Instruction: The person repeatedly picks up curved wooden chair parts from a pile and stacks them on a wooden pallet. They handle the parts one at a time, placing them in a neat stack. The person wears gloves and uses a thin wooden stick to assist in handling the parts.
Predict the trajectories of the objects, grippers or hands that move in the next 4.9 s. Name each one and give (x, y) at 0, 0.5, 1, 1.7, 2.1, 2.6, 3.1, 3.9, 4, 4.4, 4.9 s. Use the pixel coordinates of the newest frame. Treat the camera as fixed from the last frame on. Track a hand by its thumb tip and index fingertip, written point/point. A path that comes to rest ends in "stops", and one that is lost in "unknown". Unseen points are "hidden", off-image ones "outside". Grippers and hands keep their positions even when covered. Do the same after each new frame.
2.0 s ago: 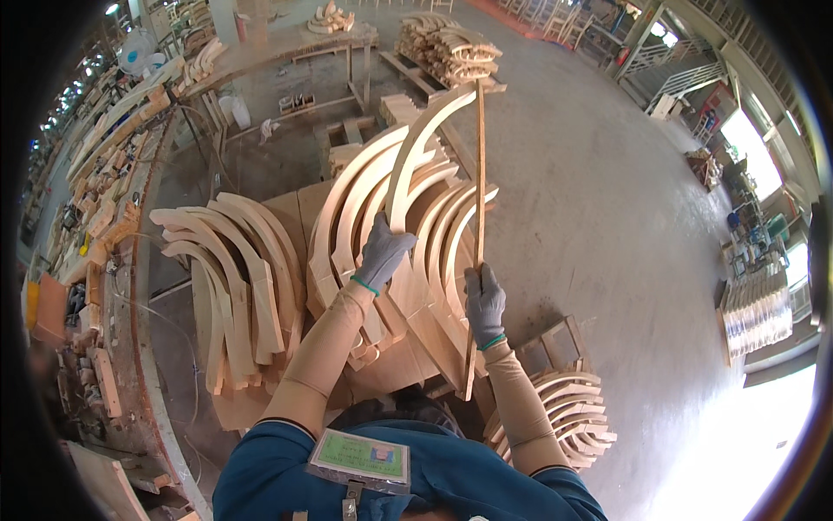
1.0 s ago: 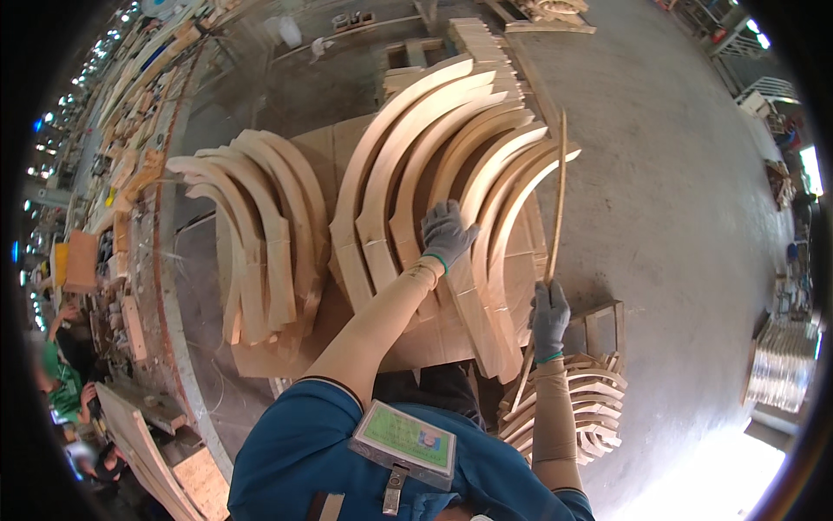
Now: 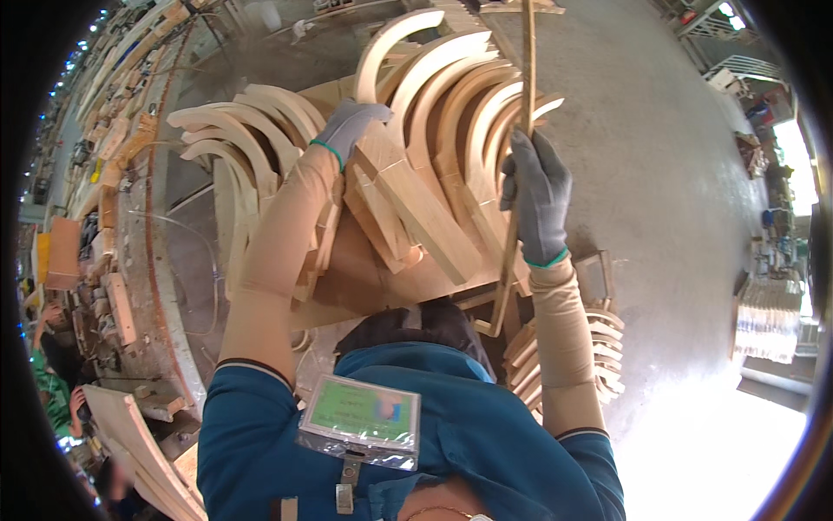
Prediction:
thin wooden stick: (525, 143) (494, 141) (501, 115) (503, 106) (554, 159) (549, 192) (519, 188) (540, 162) (555, 164) (531, 139) (489, 127)
curved wooden chair part: (371, 130) (363, 142) (385, 138) (391, 130) (468, 138) (497, 145) (504, 151) (489, 156) stops
curved wooden chair part: hidden hidden hidden hidden (395, 141) (395, 141) (395, 141) (382, 141) (391, 136) (399, 136) (370, 130)
left hand: (391, 109)/(390, 114) (393, 112)/(386, 106) (417, 137)/(391, 115) (422, 147)/(395, 120) (476, 152)/(457, 138) (501, 155)/(484, 145) (507, 169)/(472, 149) (395, 125)/(376, 114) (411, 120)/(396, 109) (424, 111)/(412, 101) (391, 119)/(376, 96)
right hand: (523, 136)/(509, 142) (484, 129)/(480, 148) (490, 159)/(491, 162) (493, 166)/(496, 168) (547, 185)/(543, 192) (542, 204)/(546, 212) (522, 208)/(524, 206) (534, 186)/(531, 184) (544, 188)/(540, 185) (518, 139)/(528, 117) (472, 153)/(490, 134)

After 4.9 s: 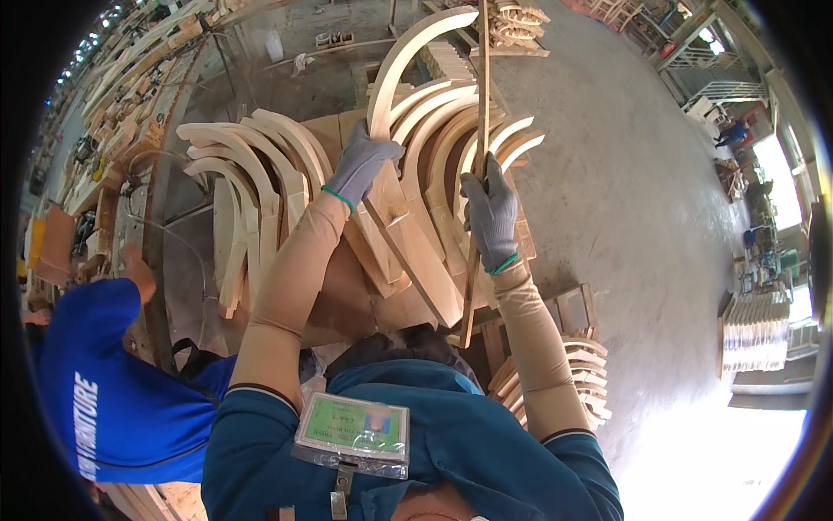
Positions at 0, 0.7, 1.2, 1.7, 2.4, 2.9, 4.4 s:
thin wooden stick: (482, 156) (470, 153) (471, 145) (531, 178) (531, 212) (540, 201) (487, 139)
curved wooden chair part: (380, 154) (374, 154) (373, 153) (425, 166) (489, 163) stops
curved wooden chair part: hidden hidden hidden (368, 183) (368, 183) (363, 186) (345, 148)
left hand: (399, 146)/(386, 126) (400, 149)/(384, 127) (396, 159)/(383, 133) (438, 171)/(426, 151) (475, 169)/(441, 153) (372, 165)/(360, 163) (367, 137)/(364, 152)
right hand: (467, 178)/(482, 163) (456, 177)/(477, 152) (457, 183)/(480, 160) (518, 202)/(530, 185) (526, 231)/(527, 221) (534, 217)/(532, 208) (474, 162)/(483, 139)

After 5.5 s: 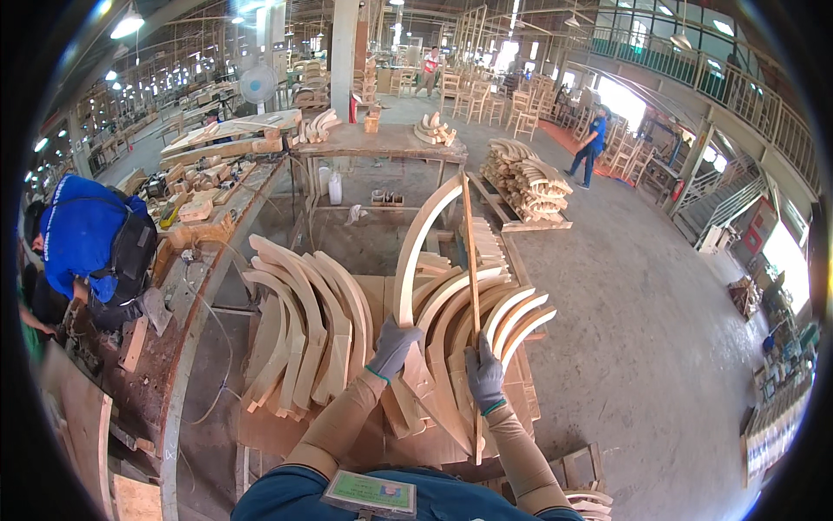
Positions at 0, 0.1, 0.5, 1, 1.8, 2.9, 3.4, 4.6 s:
thin wooden stick: (475, 313) (472, 314) (485, 322) (537, 358) (546, 374) (492, 329) (490, 317) (492, 327)
curved wooden chair part: (404, 326) (402, 327) (417, 324) (463, 352) (456, 374) hidden hidden hidden
curved wooden chair part: hidden hidden hidden hidden (416, 343) (391, 310) (394, 311) (410, 329)
left hand: (418, 331)/(413, 322) (416, 331)/(411, 323) (430, 333)/(424, 325) (472, 349)/(468, 343) (460, 330)/(442, 319) (409, 300)/(405, 303) (411, 308)/(408, 307) (425, 332)/(418, 323)
right hand: (468, 349)/(482, 330) (466, 349)/(480, 330) (478, 353)/(491, 337) (530, 371)/(536, 361) (538, 390)/(544, 382) (492, 322)/(493, 313) (483, 329)/(494, 315) (483, 349)/(493, 338)

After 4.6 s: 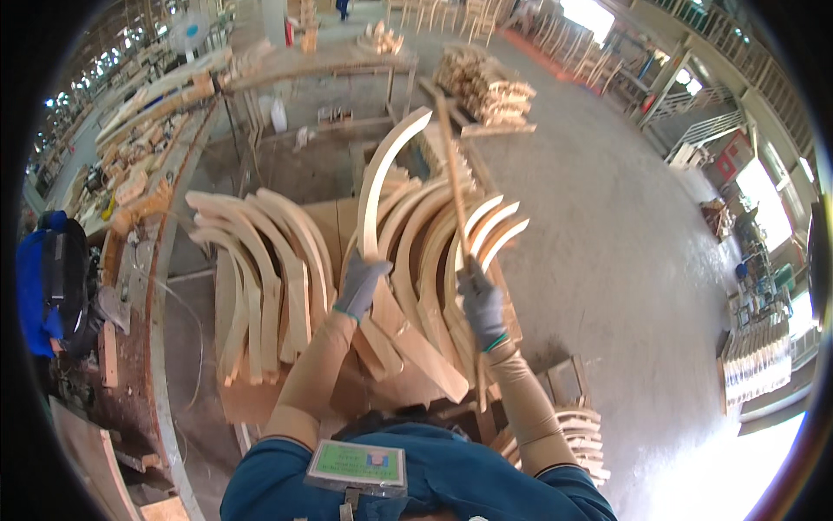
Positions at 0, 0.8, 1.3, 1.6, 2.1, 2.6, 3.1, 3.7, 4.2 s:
thin wooden stick: (466, 250) (517, 282) (500, 267) (476, 250) (444, 257) (449, 248) (441, 247) (495, 250) (516, 272)
curved wooden chair part: (370, 263) (431, 290) (431, 290) (431, 290) (431, 290) (431, 290) (431, 290) (431, 290) hidden
curved wooden chair part: hidden (356, 294) (380, 268) (365, 253) (335, 274) (341, 270) (357, 271) (373, 269) (430, 281)
left hand: (387, 263)/(379, 253) (421, 261)/(405, 247) (393, 254)/(383, 247) (376, 243)/(369, 237) (349, 255)/(338, 245) (361, 274)/(346, 250) (377, 277)/(366, 258) (382, 271)/(370, 250) (447, 264)/(418, 247)
right hand: (458, 277)/(469, 262) (514, 304)/(518, 294) (499, 285)/(502, 275) (474, 255)/(471, 246) (437, 263)/(443, 247) (443, 282)/(459, 258) (438, 288)/(451, 266) (488, 278)/(500, 258) (511, 293)/(518, 283)

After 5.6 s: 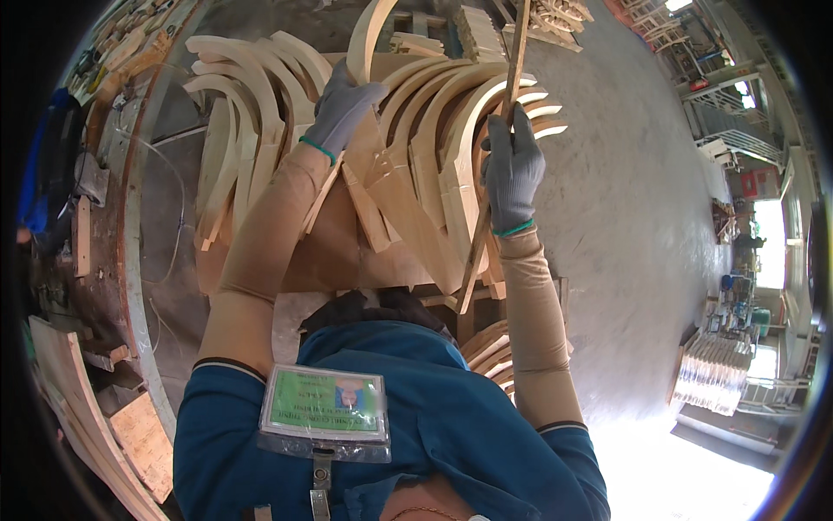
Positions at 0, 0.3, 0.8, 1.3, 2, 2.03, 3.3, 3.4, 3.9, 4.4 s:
thin wooden stick: (508, 117) (504, 115) (494, 101) (494, 102) (566, 111) (572, 117) (507, 170) (505, 171) (572, 172) (555, 170)
curved wooden chair part: (362, 111) (361, 110) (367, 97) (384, 89) (336, 89) (334, 87) (349, 80) (380, 83) (389, 52) (355, 64)
left hand: (385, 82)/(375, 67) (385, 87)/(374, 68) (385, 102)/(370, 72) (408, 102)/(389, 74) (367, 67)/(350, 64) (363, 66)/(348, 65) (294, 43)/(336, 25) (313, 28)/(356, 5) (401, 38)/(385, 29) (357, 35)/(339, 24)
right hand: (496, 120)/(510, 108) (490, 123)/(505, 110) (482, 135)/(501, 115) (481, 134)/(501, 115) (549, 131)/(562, 113) (555, 136)/(569, 118) (493, 229)/(484, 213) (491, 227)/(480, 212) (548, 219)/(545, 205) (538, 207)/(534, 194)

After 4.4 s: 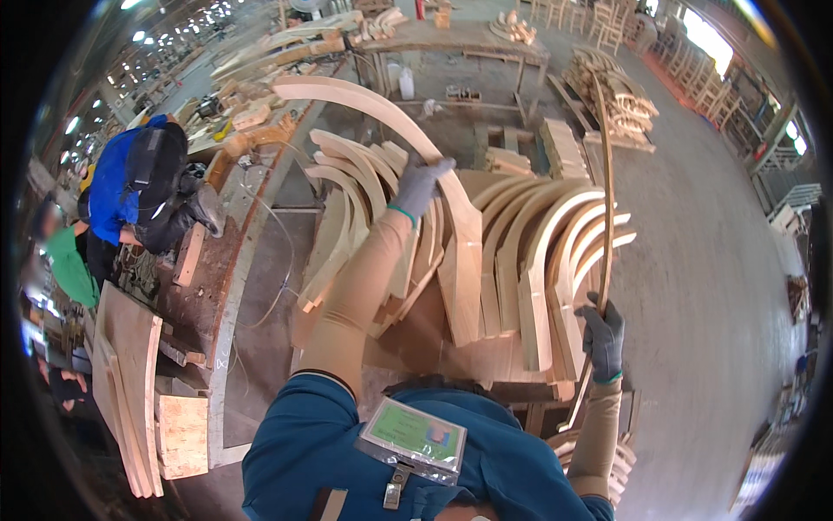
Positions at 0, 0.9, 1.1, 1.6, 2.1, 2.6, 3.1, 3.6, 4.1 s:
thin wooden stick: (607, 274) (594, 281) (592, 282) (594, 274) (594, 296) (579, 308) (599, 294) (614, 291) (625, 299)
curved wooden chair part: (450, 185) (426, 199) (427, 201) (412, 206) (360, 234) (387, 223) stops
left hand: (451, 161)/(438, 149) (421, 174)/(410, 164) (420, 175)/(410, 163) (416, 188)/(411, 178) (366, 225)/(368, 217) (393, 194)/(393, 196) (431, 247)/(436, 243) (476, 273)/(478, 279) (527, 235)/(512, 222)
right hand: (591, 307)/(590, 297) (580, 309)/(580, 300) (579, 310)/(578, 301) (579, 314)/(579, 303) (578, 326)/(578, 318) (563, 341)/(566, 333) (576, 339)/(582, 327) (600, 327)/(600, 325) (611, 333)/(615, 338)

